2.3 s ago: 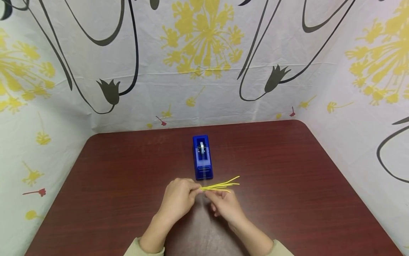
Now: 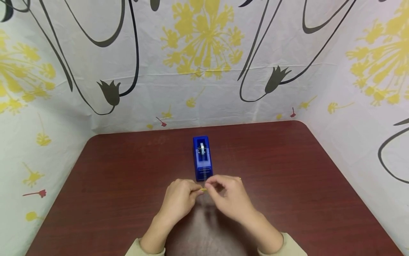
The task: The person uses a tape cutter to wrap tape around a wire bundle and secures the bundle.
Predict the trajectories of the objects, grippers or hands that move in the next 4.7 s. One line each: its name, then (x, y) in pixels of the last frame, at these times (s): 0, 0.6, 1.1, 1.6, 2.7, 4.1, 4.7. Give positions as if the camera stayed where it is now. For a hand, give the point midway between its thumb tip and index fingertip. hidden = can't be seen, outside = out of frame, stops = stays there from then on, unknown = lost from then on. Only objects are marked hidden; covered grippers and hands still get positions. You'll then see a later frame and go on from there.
right hand: (209, 187) (217, 192) (213, 190) stops

